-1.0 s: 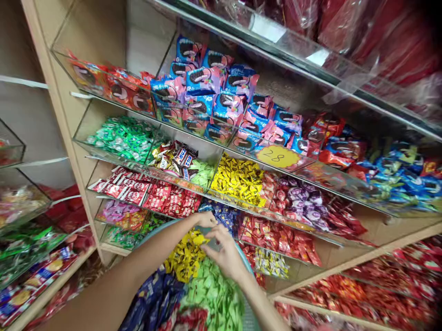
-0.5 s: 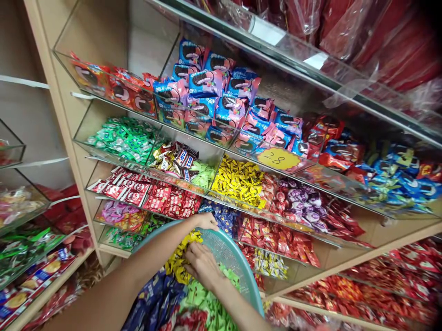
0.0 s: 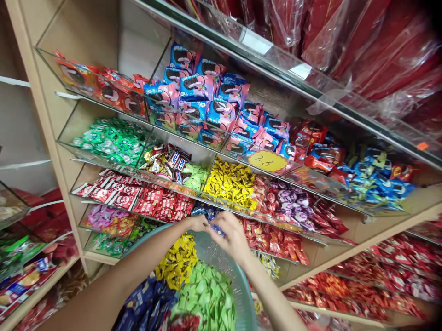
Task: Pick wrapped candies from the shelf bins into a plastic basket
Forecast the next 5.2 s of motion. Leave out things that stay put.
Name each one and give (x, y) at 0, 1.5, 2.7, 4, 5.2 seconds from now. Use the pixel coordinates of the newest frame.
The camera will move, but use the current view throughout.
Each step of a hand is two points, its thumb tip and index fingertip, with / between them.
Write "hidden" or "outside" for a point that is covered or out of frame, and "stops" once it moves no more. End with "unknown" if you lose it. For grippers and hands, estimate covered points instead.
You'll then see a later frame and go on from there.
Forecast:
teal plastic basket: (185, 292) (185, 295) (186, 297) (183, 296) (180, 301)
pile of light green candies: (207, 296) (209, 298) (215, 295) (208, 307) (208, 313)
right hand: (209, 231)/(209, 226) (242, 196)/(248, 200) (164, 272)/(173, 267) (195, 271)/(192, 274) (192, 284)/(194, 277)

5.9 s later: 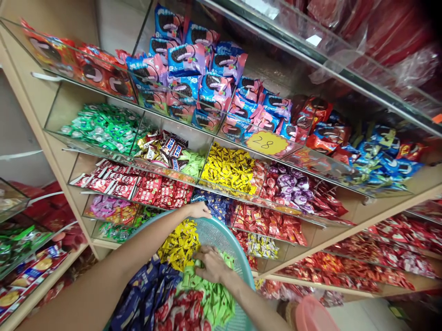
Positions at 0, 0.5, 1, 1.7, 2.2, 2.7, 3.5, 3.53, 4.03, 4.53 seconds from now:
right hand: (195, 270)/(193, 261) (187, 266)/(194, 263) (186, 271)/(195, 268) (190, 272)/(196, 268) (203, 289)/(199, 274) (212, 294)/(208, 291) (204, 263)/(205, 258) (205, 263)/(206, 259) (220, 276)/(216, 271) (212, 315)/(210, 296)

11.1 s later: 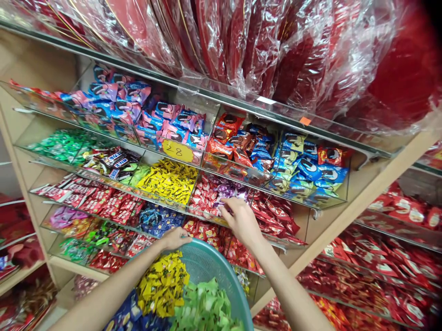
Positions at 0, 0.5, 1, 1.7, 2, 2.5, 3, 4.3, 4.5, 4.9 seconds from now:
teal plastic basket: (181, 305) (175, 316) (172, 319) (170, 325) (168, 329) (163, 330) hidden (170, 325) (170, 328) outside
pile of light green candies: (204, 307) (205, 317) (206, 317) (206, 317) (205, 319) (206, 320) hidden (205, 321) stops
right hand: (223, 207)/(220, 202) (243, 212)/(238, 209) (271, 283)/(267, 276) outside/(242, 311) outside/(240, 323) outside/(247, 321) (264, 321)/(263, 309) (222, 240)/(220, 247) (222, 238)/(221, 246) (217, 253)/(216, 260)

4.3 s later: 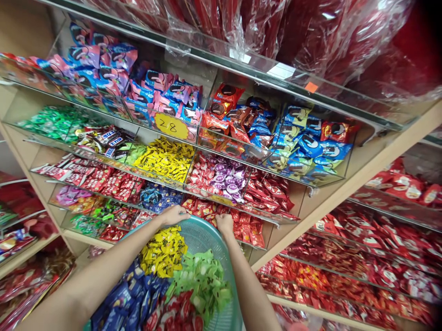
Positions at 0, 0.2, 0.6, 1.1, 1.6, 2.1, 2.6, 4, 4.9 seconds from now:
small red candy packet: hidden hidden (205, 227) (191, 242) (182, 256) (182, 266) (188, 258) (194, 245) (193, 246)
right hand: (218, 216)/(216, 222) (219, 215)/(217, 221) (213, 226)/(212, 233) (199, 234)/(199, 241) (185, 242)/(188, 247) (183, 251)/(187, 256) (194, 246)/(195, 249) (210, 213)/(207, 204) (202, 221)/(205, 218)

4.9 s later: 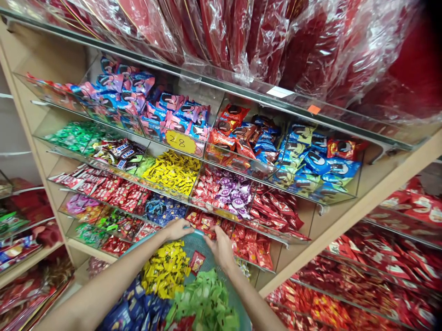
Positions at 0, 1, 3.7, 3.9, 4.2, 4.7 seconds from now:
teal plastic basket: (176, 298) (178, 292) (170, 306) (171, 305) (174, 299) (175, 298)
pile of light green candies: (204, 301) (199, 299) (203, 310) (202, 310) (203, 302) (204, 302)
right hand: (207, 236)/(209, 232) (202, 255)/(201, 253) unknown

